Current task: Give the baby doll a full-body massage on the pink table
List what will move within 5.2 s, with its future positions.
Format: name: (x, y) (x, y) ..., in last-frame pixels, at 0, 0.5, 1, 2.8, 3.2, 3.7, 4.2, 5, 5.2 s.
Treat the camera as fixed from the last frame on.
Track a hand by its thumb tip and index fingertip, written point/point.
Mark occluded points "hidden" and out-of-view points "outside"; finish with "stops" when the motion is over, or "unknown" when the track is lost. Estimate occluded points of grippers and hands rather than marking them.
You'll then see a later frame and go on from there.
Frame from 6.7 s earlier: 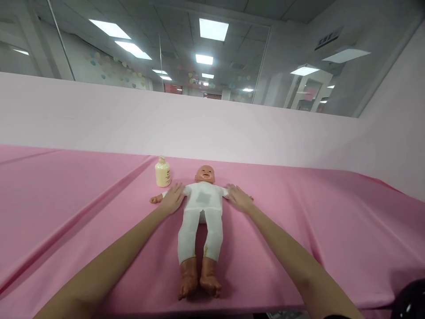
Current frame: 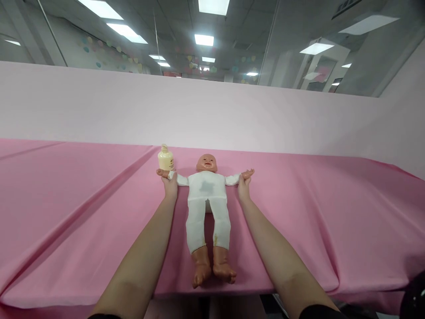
right hand: (242, 175)/(250, 169) (221, 181)/(219, 174) (243, 175)/(250, 168) (239, 177)/(244, 168) (225, 180)/(221, 172) unknown

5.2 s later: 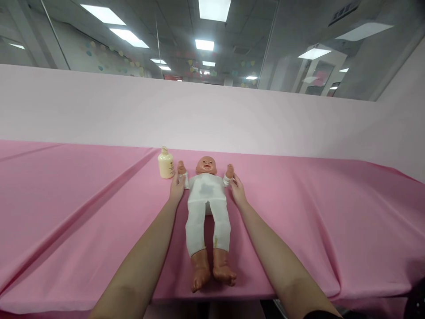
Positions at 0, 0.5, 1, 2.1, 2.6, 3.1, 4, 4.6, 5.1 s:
left hand: (185, 176)/(179, 167) (184, 178)/(179, 171) (187, 178)/(188, 170) (188, 182)/(191, 173) (191, 182)/(186, 169) (192, 175)/(191, 164) (187, 182)/(192, 176) stops
right hand: (231, 180)/(232, 172) (232, 180)/(234, 173) (231, 180)/(231, 172) (230, 180)/(230, 172) (231, 178)/(236, 170) (223, 172)/(223, 165) (226, 181)/(225, 178) (227, 179)/(225, 173) (225, 171)/(225, 170)

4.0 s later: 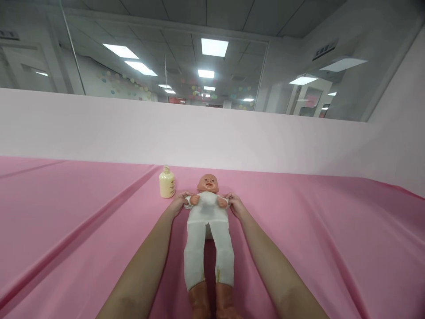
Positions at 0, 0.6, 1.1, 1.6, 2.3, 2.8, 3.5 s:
left hand: (188, 202)/(193, 195) (192, 199)/(195, 191) (193, 195)/(192, 192) (190, 201)/(196, 192) (189, 200)/(191, 196) (191, 193)/(193, 192) (193, 193)/(193, 192)
right hand: (229, 201)/(228, 199) (229, 200)/(227, 192) (228, 191)/(227, 189) (228, 189)/(227, 186) (229, 198)/(231, 197) (226, 197)/(227, 196) (230, 196)/(229, 196)

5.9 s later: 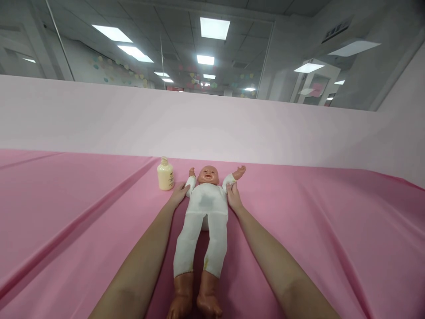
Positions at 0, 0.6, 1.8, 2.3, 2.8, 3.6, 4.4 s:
right hand: (226, 183)/(229, 176) (223, 184)/(229, 174) (225, 190)/(222, 182) unknown

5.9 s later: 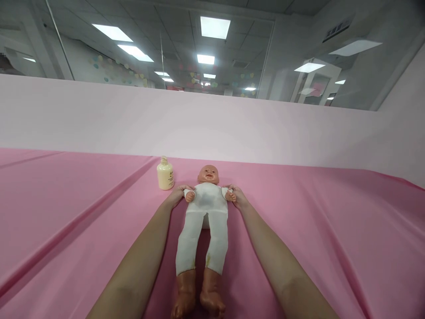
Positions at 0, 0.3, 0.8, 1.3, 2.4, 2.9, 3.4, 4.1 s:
left hand: (190, 193)/(194, 190) (192, 192)/(196, 187) (193, 187)/(196, 185) (190, 193)/(193, 184) (190, 193)/(194, 187) (188, 192)/(191, 183) (185, 186)/(186, 182) (178, 185)/(178, 181)
right hand: (227, 187)/(227, 188) (226, 187)/(226, 181) (227, 186)/(225, 186) (228, 192)/(226, 185) (227, 190)/(226, 185) (228, 186)/(229, 183) (235, 190)/(234, 188) (236, 239)/(221, 243)

